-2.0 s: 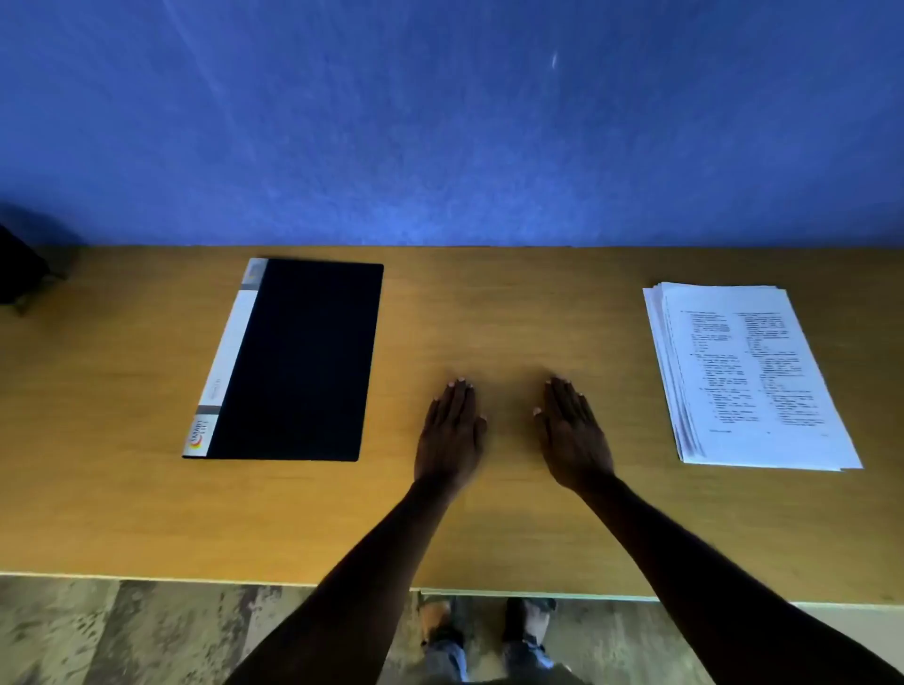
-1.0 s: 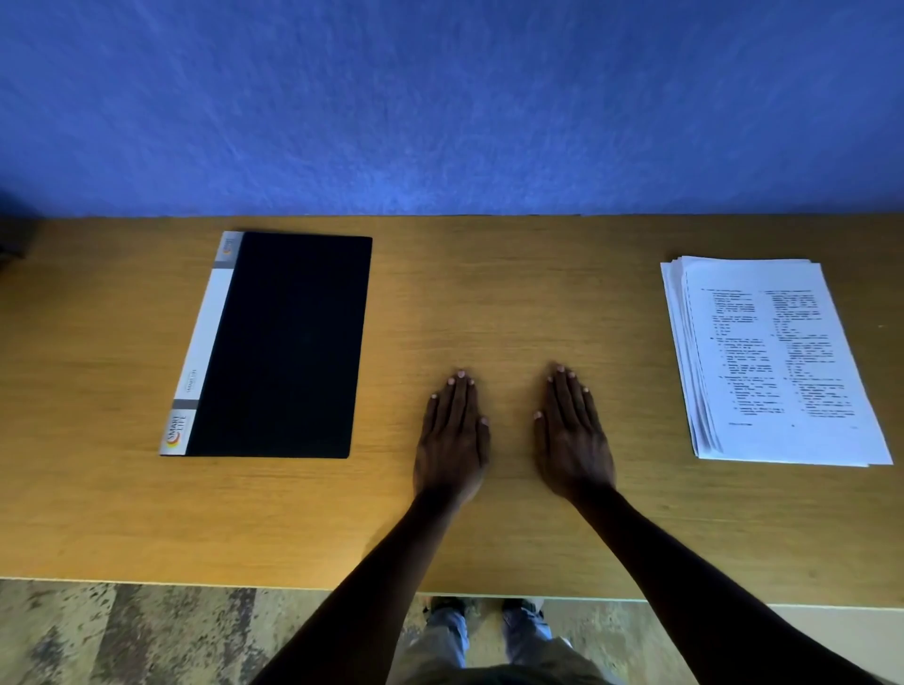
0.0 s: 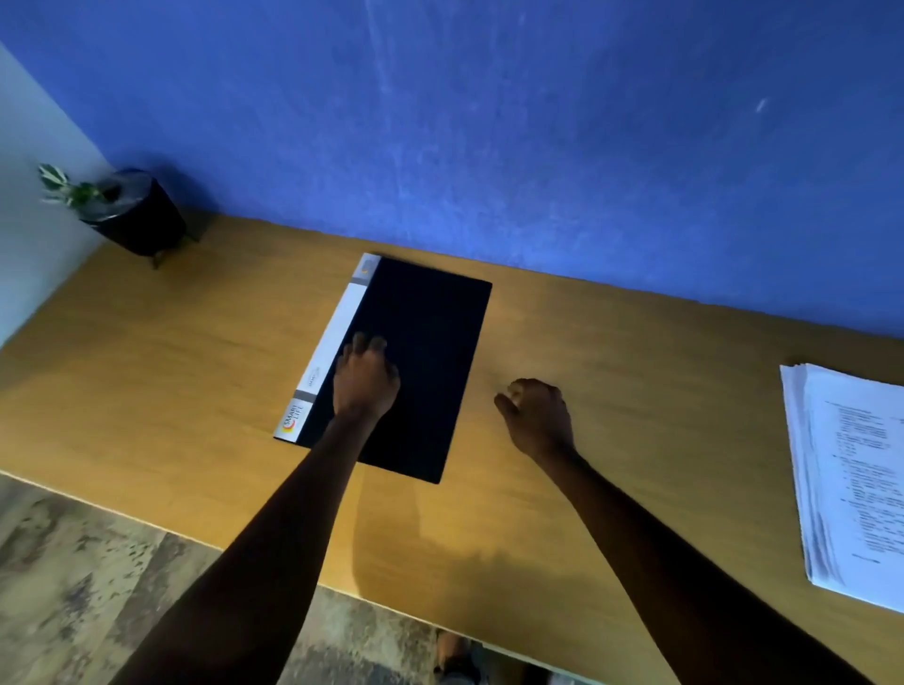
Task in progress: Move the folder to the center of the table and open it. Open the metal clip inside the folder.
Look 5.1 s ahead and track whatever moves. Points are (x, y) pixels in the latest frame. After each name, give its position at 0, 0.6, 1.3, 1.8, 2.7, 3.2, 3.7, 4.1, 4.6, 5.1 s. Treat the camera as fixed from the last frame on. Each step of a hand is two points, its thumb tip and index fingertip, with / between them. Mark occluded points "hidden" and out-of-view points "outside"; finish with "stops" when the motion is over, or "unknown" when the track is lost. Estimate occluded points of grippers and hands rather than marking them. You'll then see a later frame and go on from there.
black folder with white spine: (395, 362) (396, 364) (469, 362) (629, 413) (644, 439) (666, 437) (573, 427) (536, 413) stops
left hand: (385, 364)/(382, 348) (337, 347)/(313, 353) (404, 341)/(400, 374) (547, 392)/(543, 412) (569, 419)/(552, 412) (556, 363)/(554, 379) (505, 325)/(495, 342) (387, 362)/(384, 352) (413, 382)/(412, 373) (549, 425)/(544, 434)
right hand: (499, 392)/(508, 391) (442, 398)/(463, 391) (537, 397)/(554, 393) (697, 457)/(717, 449) (710, 475)/(723, 475) (799, 392)/(743, 398) (569, 424)/(554, 404) (618, 473)/(634, 446) (627, 457)/(651, 430) (602, 423)/(622, 395)

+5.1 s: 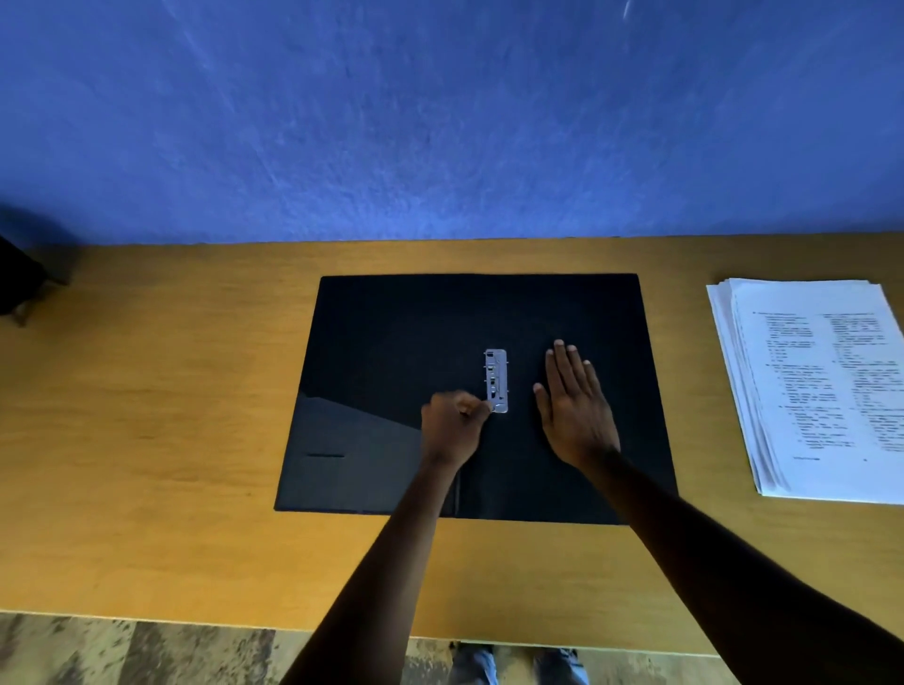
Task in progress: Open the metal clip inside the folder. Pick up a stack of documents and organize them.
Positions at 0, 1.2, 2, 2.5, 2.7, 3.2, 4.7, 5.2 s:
left hand: (487, 402)/(485, 412) (494, 317)/(468, 364) (481, 399)/(457, 428) (601, 389)/(580, 417) (667, 387)/(655, 391) (730, 382)/(710, 348) (783, 393)/(765, 371) (779, 386)/(755, 366)
right hand: (541, 387)/(557, 353) (542, 385)/(559, 354) (539, 387)/(556, 354) (692, 365)/(703, 351) (803, 379)/(831, 360) outside (878, 378)/outside (869, 368)/(882, 375)

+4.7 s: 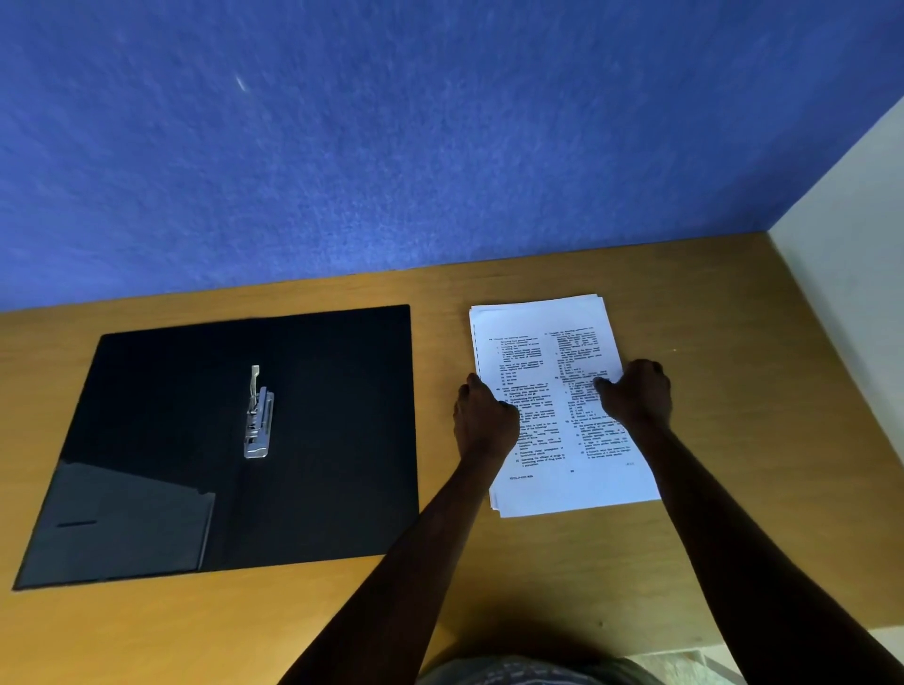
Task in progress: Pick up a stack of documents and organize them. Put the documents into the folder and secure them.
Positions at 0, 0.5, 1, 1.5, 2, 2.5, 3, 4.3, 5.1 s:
stack of printed documents: (559, 403) (561, 403) (563, 399) (564, 308) (567, 320) (564, 315) (557, 312) (356, 427) (337, 429)
left hand: (497, 409)/(491, 389) (497, 402)/(485, 385) (493, 388)/(481, 386) (508, 306)/(510, 293) (517, 325)/(512, 302) (521, 324)/(513, 297) (513, 319)/(506, 291) (264, 467)/(271, 473) (241, 470)/(236, 497)
right hand: (598, 382)/(627, 379) (590, 374)/(612, 377) (592, 370)/(595, 361) (620, 311)/(611, 290) (617, 322)/(608, 298) (600, 330)/(597, 304) (595, 326)/(592, 305) (383, 432)/(389, 417) (370, 428)/(380, 414)

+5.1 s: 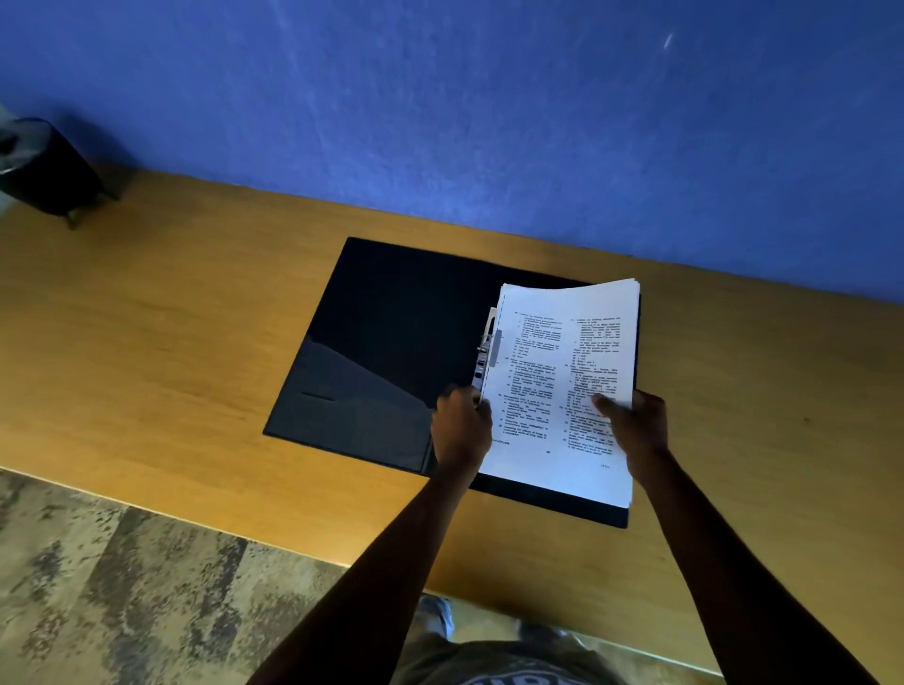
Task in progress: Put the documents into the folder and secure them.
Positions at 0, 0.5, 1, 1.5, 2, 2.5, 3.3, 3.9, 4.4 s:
left hand: (477, 399)/(477, 421) (478, 400)/(480, 417) (479, 398)/(480, 417) (480, 402)/(476, 422) (476, 393)/(472, 413) (487, 303)/(492, 324) (487, 368)/(464, 349) (484, 379)/(457, 375) (364, 363)/(322, 356)
right hand: (592, 400)/(598, 389) (595, 399)/(599, 388) (595, 398)/(600, 387) (572, 379)/(592, 355) (562, 385)/(583, 359) (564, 384)/(585, 358) (563, 383)/(586, 358) (564, 385)/(587, 358) (571, 386)/(586, 363)

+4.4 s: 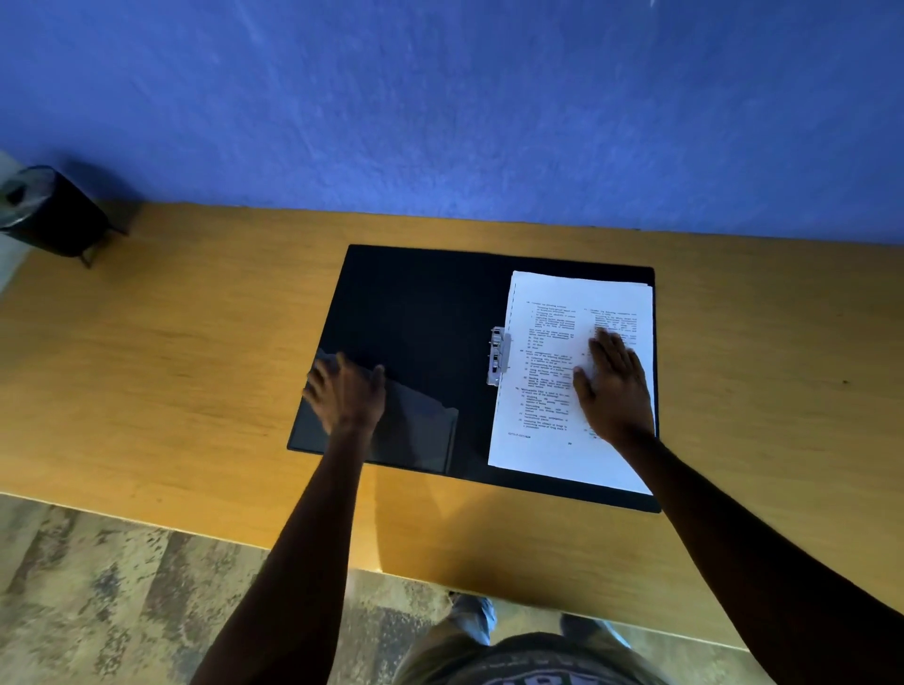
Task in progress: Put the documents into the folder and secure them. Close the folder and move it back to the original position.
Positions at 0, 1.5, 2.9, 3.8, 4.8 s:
black folder with white spine: (486, 369) (478, 376) (572, 376) (569, 375) (531, 378)
left hand: (376, 370)/(334, 367) (351, 325)/(384, 335) (509, 367)/(459, 342) (510, 356)/(492, 350) (455, 360)/(452, 341)
right hand: (588, 372)/(601, 347) (606, 397)/(654, 396) (646, 384)/(663, 376) (632, 395)/(659, 370) (603, 384)/(602, 384)

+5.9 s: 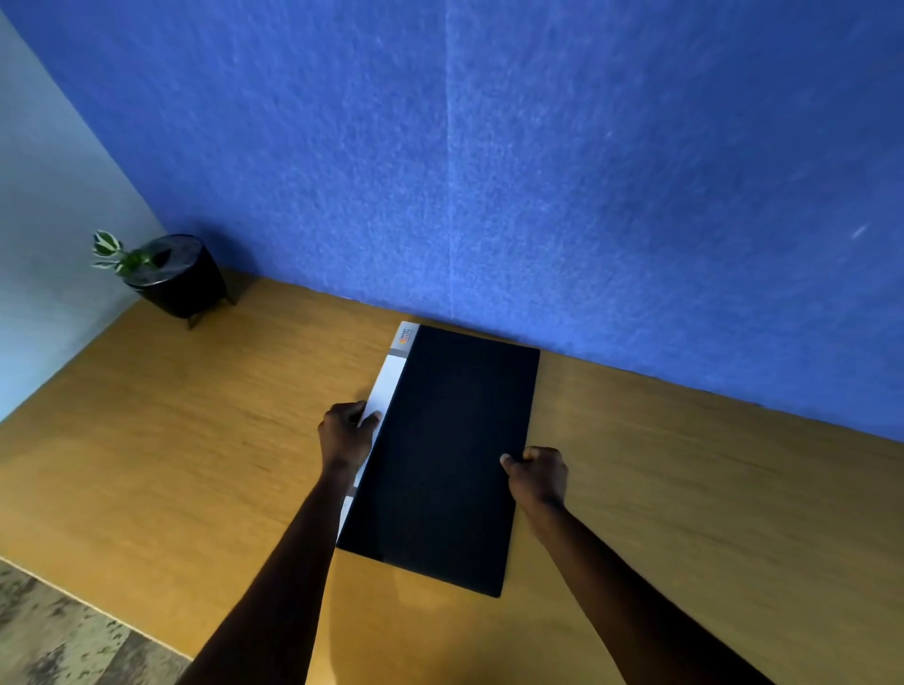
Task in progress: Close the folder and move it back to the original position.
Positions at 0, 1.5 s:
left hand: (378, 416)/(370, 424) (367, 416)/(355, 405)
right hand: (506, 454)/(523, 463) (486, 451)/(507, 447)

